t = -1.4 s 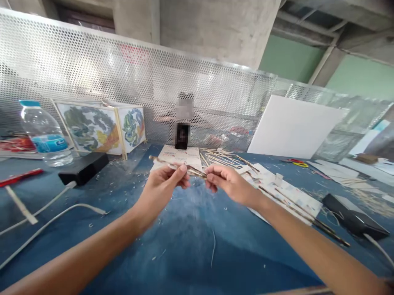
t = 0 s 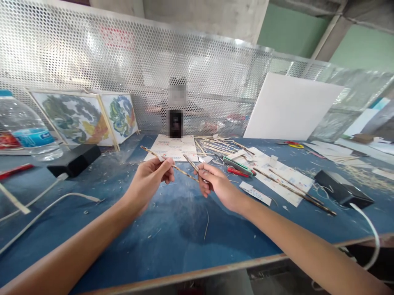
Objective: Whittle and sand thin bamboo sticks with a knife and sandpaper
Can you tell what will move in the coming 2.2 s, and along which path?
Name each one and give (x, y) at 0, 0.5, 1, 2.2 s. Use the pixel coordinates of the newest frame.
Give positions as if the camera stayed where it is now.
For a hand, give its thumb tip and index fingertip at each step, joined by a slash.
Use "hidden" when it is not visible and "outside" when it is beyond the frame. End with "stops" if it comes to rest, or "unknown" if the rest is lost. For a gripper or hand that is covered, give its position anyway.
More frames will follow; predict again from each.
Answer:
mottled brown bamboo stick: (172, 165) (170, 165) (180, 168) (193, 192)
left hand: (175, 159)/(173, 169) (180, 166)/(180, 166) (173, 161)/(175, 164) (197, 180)/(197, 189)
right hand: (197, 171)/(197, 176) (214, 149)/(207, 149) (197, 181)/(204, 180) (194, 184)/(198, 195)

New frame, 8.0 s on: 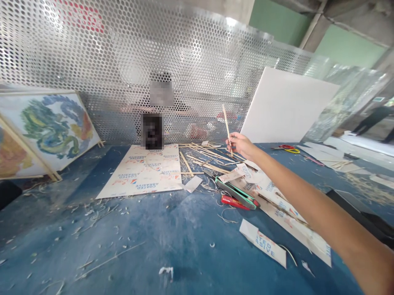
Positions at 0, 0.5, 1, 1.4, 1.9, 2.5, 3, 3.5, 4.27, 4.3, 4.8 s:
pale flat bamboo strip: (228, 131) (224, 147) outside outside (122, 279) outside outside outside outside outside outside
green utility knife: (236, 193) (236, 193) (236, 193) (233, 187) (230, 182) (200, 276) (217, 218) (207, 230) (212, 220) (209, 220) (209, 216)
right hand: (225, 137)/(223, 139) (226, 155)/(228, 159) unknown

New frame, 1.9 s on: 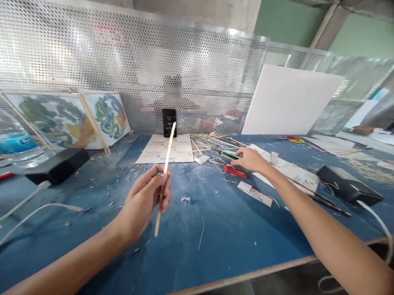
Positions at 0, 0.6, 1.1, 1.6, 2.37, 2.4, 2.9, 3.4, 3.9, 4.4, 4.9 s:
pale flat bamboo strip: (166, 174) (177, 183) (178, 194) (177, 197) (176, 199) (176, 198) (176, 200) (178, 199) (184, 180) (173, 155) (172, 155)
green utility knife: (231, 156) (205, 180) (216, 159) (210, 166) (213, 163) (211, 163) (211, 163) (235, 149) (230, 163) (209, 181) (209, 182)
left hand: (169, 174)/(170, 179) (179, 183)/(179, 198) (182, 188)/(178, 206) (183, 188)/(180, 204) (184, 188)/(180, 203) (184, 187)/(180, 203) (183, 186)/(179, 202) (186, 189)/(185, 199) (178, 182)/(187, 183) (188, 177)/(190, 186) (179, 178)/(179, 190)
right hand: (232, 162)/(235, 158) (201, 190)/(198, 175) (209, 166)/(211, 160) (206, 172)/(207, 164) (208, 169)/(208, 161) (207, 171)/(207, 163) (207, 168)/(209, 162) (224, 144)/(223, 148) (225, 174)/(221, 175) (193, 192)/(198, 190) (202, 188)/(208, 188)

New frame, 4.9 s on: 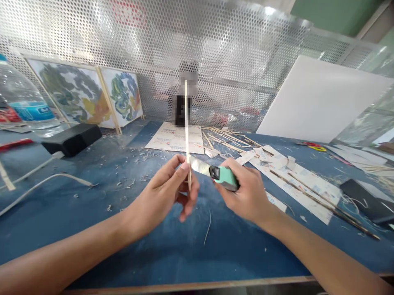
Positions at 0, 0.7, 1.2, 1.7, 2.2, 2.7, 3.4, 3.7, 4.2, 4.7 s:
pale flat bamboo strip: (188, 139) (216, 148) (212, 158) (221, 173) (196, 169) (199, 179) (195, 179) (196, 181) (199, 181) (213, 188)
green utility knife: (223, 175) (215, 183) (229, 160) (253, 149) (215, 179) (215, 182) (229, 161) (219, 172) (251, 149) (253, 154)
left hand: (193, 166)/(191, 178) (199, 178)/(195, 193) (200, 183)/(192, 202) (207, 194)/(206, 210) (196, 174)/(189, 191) (203, 182)/(185, 208) (198, 178)/(200, 191) (201, 181)/(194, 198) (201, 182)/(209, 193) (208, 190)/(210, 211)
right hand: (215, 181)/(222, 182) (216, 184)/(220, 184) (228, 164)/(234, 166) (241, 142)/(235, 144) (211, 184)/(216, 182) (217, 185)/(219, 182) (226, 166)/(231, 166) (218, 178)/(220, 175) (237, 149)/(234, 152) (235, 154)/(233, 157)

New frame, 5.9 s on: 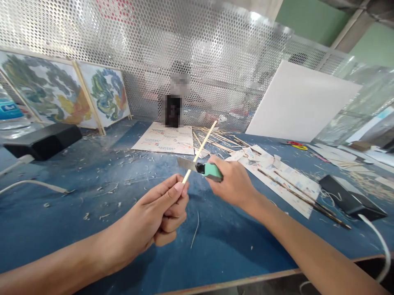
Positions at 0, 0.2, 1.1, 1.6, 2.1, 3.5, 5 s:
pale flat bamboo strip: (188, 175) (191, 186) (169, 131) hidden hidden (155, 117) hidden
green utility knife: (209, 170) (233, 146) (218, 148) (209, 169) (211, 158) (219, 161) (228, 39)
left hand: (186, 184)/(178, 202) (189, 191)/(185, 208) (167, 154)/(172, 161) unknown
right hand: (207, 175)/(208, 173) (229, 150)/(232, 155) (218, 152)/(222, 149) (205, 172)/(207, 168) (205, 161)/(211, 163) (217, 165)/(208, 156) unknown

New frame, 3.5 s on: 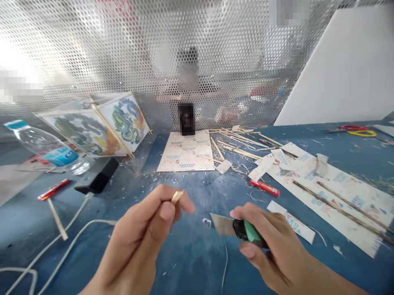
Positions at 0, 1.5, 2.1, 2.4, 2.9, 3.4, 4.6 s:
pale flat bamboo strip: (176, 199) hidden hidden (163, 212) (175, 212) (162, 194) (225, 186)
green utility knife: (247, 231) hidden hidden hidden (297, 215) (248, 139) hidden

